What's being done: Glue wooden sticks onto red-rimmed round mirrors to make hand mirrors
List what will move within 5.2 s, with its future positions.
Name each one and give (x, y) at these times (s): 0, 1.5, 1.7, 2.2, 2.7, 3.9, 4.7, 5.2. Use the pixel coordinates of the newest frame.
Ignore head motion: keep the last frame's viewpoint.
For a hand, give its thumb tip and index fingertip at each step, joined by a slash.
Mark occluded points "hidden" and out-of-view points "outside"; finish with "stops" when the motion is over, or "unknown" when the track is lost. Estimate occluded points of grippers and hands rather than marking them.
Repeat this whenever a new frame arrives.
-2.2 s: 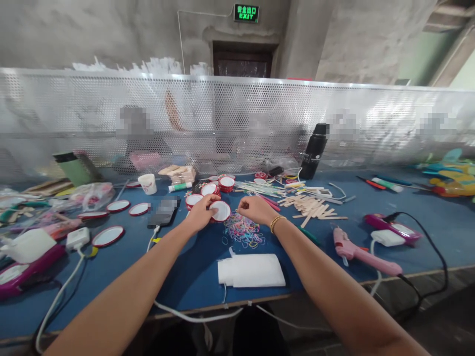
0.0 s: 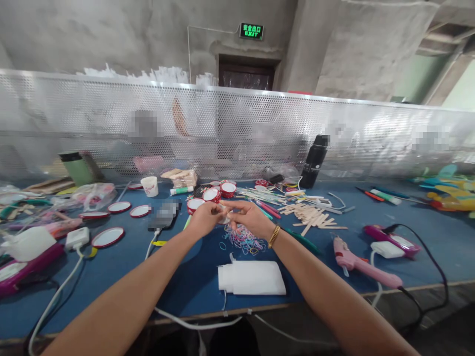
red-rimmed round mirror: (222, 215) (228, 211) (228, 211) (227, 211) (214, 197) (223, 207) (228, 207) (231, 209)
left hand: (225, 215)/(221, 218) (230, 211)/(223, 203) (230, 210)/(222, 201) (229, 210)/(223, 200) (213, 197)/(207, 190) (226, 206)/(219, 199) (226, 220)/(225, 200) (231, 221)/(230, 201)
right hand: (226, 217)/(219, 204) (221, 233)/(226, 204) (222, 231)/(225, 204) (220, 227)/(223, 204) (214, 224)/(215, 223) (232, 199)/(231, 208) (236, 201)/(232, 201) (240, 199)/(234, 201)

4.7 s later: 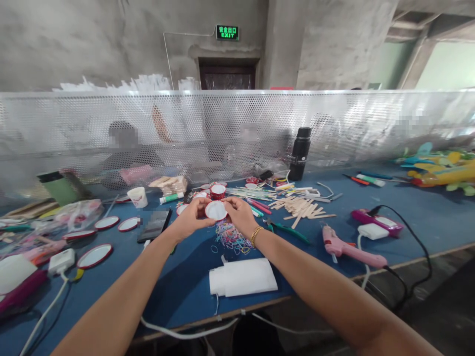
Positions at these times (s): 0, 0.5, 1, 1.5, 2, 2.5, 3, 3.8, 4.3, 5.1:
small rubber band: hidden hidden hidden hidden hidden hidden hidden hidden (228, 223) (220, 213)
left hand: (215, 224)/(212, 204) (220, 224)/(217, 205) (221, 224)/(219, 206) (221, 227)/(217, 207) (222, 227)/(219, 204) (222, 226)/(217, 200) (209, 205)/(206, 210) (207, 205)/(204, 209) (205, 207)/(202, 208) (219, 215)/(218, 215)
right hand: (224, 204)/(221, 204) (228, 201)/(222, 204) (229, 201)/(223, 204) (228, 201)/(222, 204) (227, 203)/(221, 204) (228, 200)/(223, 202) (228, 202)/(224, 203) (231, 228)/(235, 229) (230, 222)/(230, 225) (222, 214)/(225, 216)

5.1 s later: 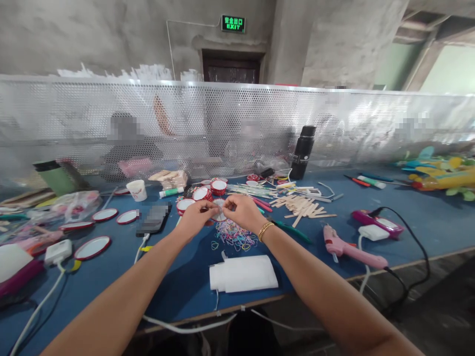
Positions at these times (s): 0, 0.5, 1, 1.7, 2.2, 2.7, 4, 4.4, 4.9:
red-rimmed round mirror: (217, 210) (205, 203) (217, 208) (220, 211) (220, 208) (220, 208) (206, 196) (206, 195) (213, 207)
small rubber band: (220, 209) (208, 213) (219, 202) hidden hidden hidden hidden hidden hidden
left hand: (220, 210)/(219, 211) (200, 204)/(201, 206) (213, 210)/(214, 208) (218, 210)/(212, 204) (218, 207)/(209, 204) (216, 206)/(209, 202) (202, 194)/(194, 191) (203, 195)/(195, 192) (209, 204)/(206, 199)
right hand: (223, 210)/(225, 212) (216, 221)/(217, 225) (222, 205)/(221, 183) (212, 234)/(215, 199) (212, 230)/(215, 200) (212, 229)/(215, 202) (209, 216)/(207, 212) (216, 205)/(215, 205) (222, 200)/(220, 204)

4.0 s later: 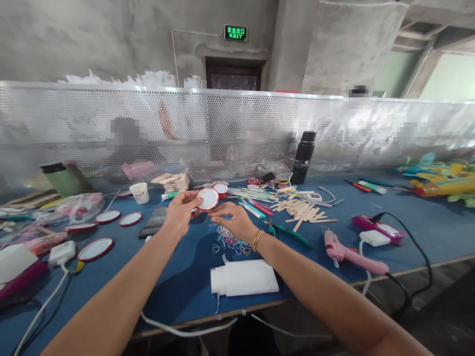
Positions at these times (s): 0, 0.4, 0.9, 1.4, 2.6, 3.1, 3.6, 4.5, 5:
red-rimmed round mirror: (208, 199) (208, 199) (215, 210) (216, 211) (214, 219) (214, 220) (222, 207) (218, 207) (218, 207)
left hand: (205, 197)/(197, 194) (205, 198)/(198, 195) (211, 207)/(208, 203) (212, 204)/(211, 203) (217, 205)/(215, 208) (214, 206)/(213, 208) (224, 218)/(219, 192) (220, 217)/(216, 193) (220, 216)/(218, 196)
right hand: (211, 219)/(209, 215) (218, 208)/(217, 208) (223, 204)/(222, 207) (223, 206)/(222, 202) (220, 211)/(219, 211) (220, 212)/(219, 213) (231, 202)/(230, 203) (226, 202)/(222, 197) (227, 202)/(223, 197)

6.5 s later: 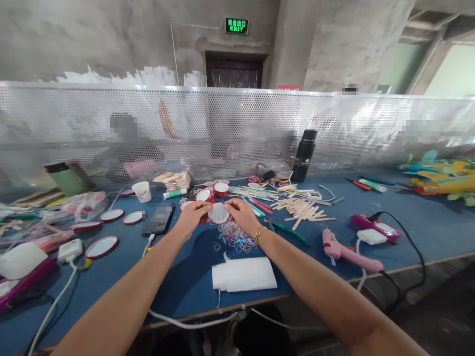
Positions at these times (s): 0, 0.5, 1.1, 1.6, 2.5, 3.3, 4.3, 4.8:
left hand: (215, 206)/(214, 207) (215, 208)/(216, 206) (215, 209)/(210, 210) (216, 210)/(209, 214) (221, 220)/(222, 207) (215, 206)/(216, 205) stops

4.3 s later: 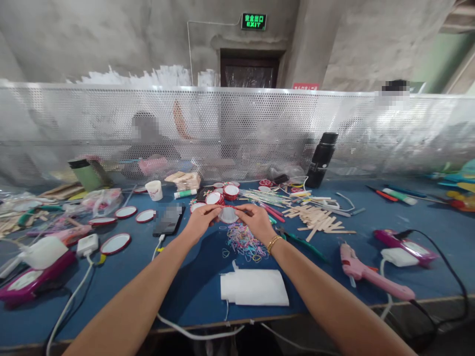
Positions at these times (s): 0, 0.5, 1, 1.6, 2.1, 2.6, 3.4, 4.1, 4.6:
left hand: (223, 209)/(225, 209) (223, 209)/(225, 207) (224, 211)/(224, 209) (225, 210)/(223, 209) (223, 208)/(223, 212) (232, 227)/(226, 199) (222, 208)/(222, 212) (226, 211)/(229, 205) (221, 208)/(220, 204)
right hand: (236, 211)/(233, 209) (236, 211)/(232, 207) (237, 211)/(232, 209) (239, 211)/(234, 210) (238, 212)/(232, 206) (236, 214)/(231, 205) (232, 219)/(226, 210) (234, 220)/(231, 221) (236, 211)/(234, 212)

